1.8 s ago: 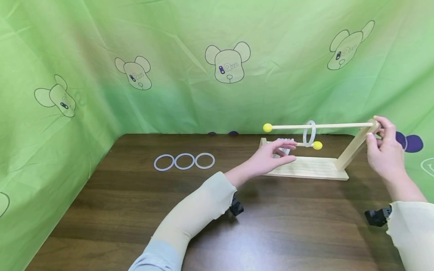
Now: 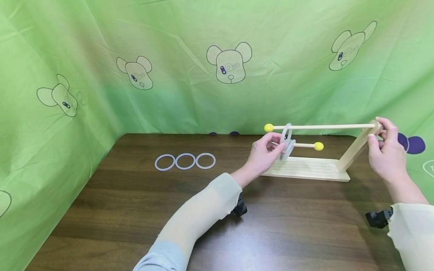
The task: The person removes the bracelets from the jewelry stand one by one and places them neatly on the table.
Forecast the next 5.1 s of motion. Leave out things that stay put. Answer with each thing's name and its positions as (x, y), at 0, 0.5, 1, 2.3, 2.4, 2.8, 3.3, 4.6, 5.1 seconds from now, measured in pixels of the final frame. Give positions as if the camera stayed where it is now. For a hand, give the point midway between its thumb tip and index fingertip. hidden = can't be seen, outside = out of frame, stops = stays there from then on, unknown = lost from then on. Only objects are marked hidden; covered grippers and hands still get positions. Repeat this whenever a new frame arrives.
translucent white bracelet: (286, 137) (276, 135) (267, 131) (232, 149) (228, 152) (209, 159) (189, 163) (161, 183) (157, 185)
left hand: (296, 142) (283, 139) (274, 136) (235, 150) (232, 151) (213, 154) (193, 158) (170, 175) (167, 176)

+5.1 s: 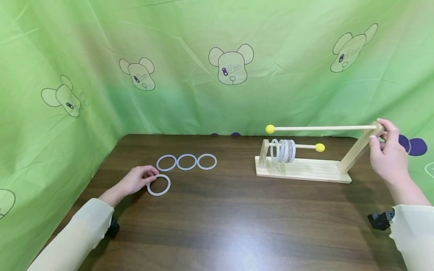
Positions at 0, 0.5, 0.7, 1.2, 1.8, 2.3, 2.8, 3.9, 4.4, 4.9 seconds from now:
left hand: (169, 177) (169, 177) (169, 176) (169, 174) (169, 173) (199, 163) (246, 162) (304, 164) stops

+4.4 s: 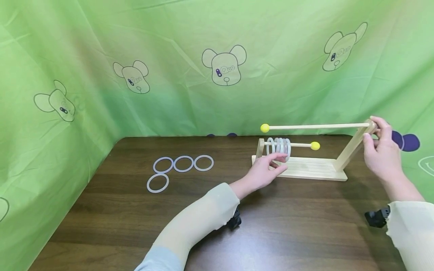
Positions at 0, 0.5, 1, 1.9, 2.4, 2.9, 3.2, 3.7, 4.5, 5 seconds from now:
translucent white bracelet: (288, 149) (289, 150) (292, 151) (293, 150) (297, 150) (300, 151) (304, 152) (311, 151) (319, 161) (293, 170)
left hand: (299, 161) (303, 161) (305, 161) (310, 159) (316, 157) (318, 158) (319, 157) (323, 156) (322, 163) (296, 168)

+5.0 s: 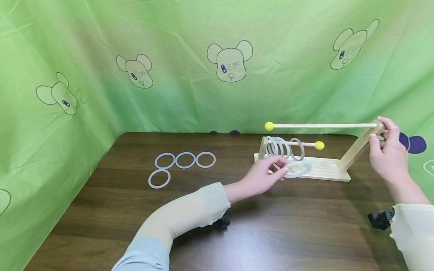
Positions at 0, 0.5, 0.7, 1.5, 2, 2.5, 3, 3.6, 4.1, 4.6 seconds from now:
translucent white bracelet: (296, 169) (266, 170) (255, 169) (212, 171) (194, 175) (188, 180) (186, 183) (185, 185) (183, 182) (181, 178)
left hand: (300, 168) (270, 168) (259, 166) (219, 163) (204, 165) (200, 171) (198, 174) (199, 176) (197, 173) (196, 170)

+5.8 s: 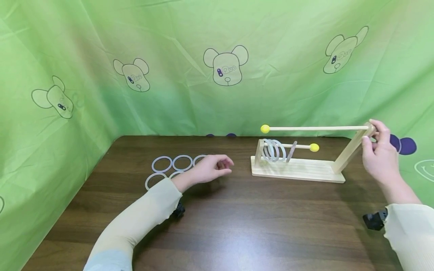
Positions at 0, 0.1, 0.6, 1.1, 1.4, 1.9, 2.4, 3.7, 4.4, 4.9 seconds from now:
translucent mauve bracelet: (292, 151) (292, 151) (292, 151) (292, 151) (292, 151) (292, 151) (292, 153) (307, 154) (314, 150) (316, 148)
left hand: (243, 169) (250, 170) (279, 169) (294, 162) (299, 161) (301, 158) (310, 160) (319, 160) (324, 157) (326, 155)

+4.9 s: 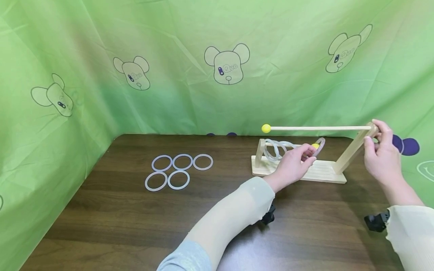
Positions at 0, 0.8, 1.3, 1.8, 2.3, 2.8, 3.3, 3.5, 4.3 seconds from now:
translucent mauve bracelet: (317, 148) (316, 166) (286, 176) (253, 174) (228, 168) (210, 170) (205, 180) (205, 181) (205, 185)
left hand: (327, 156) (319, 165) (289, 172) (258, 170) (234, 162) (219, 161) (217, 170) (217, 171) (217, 176)

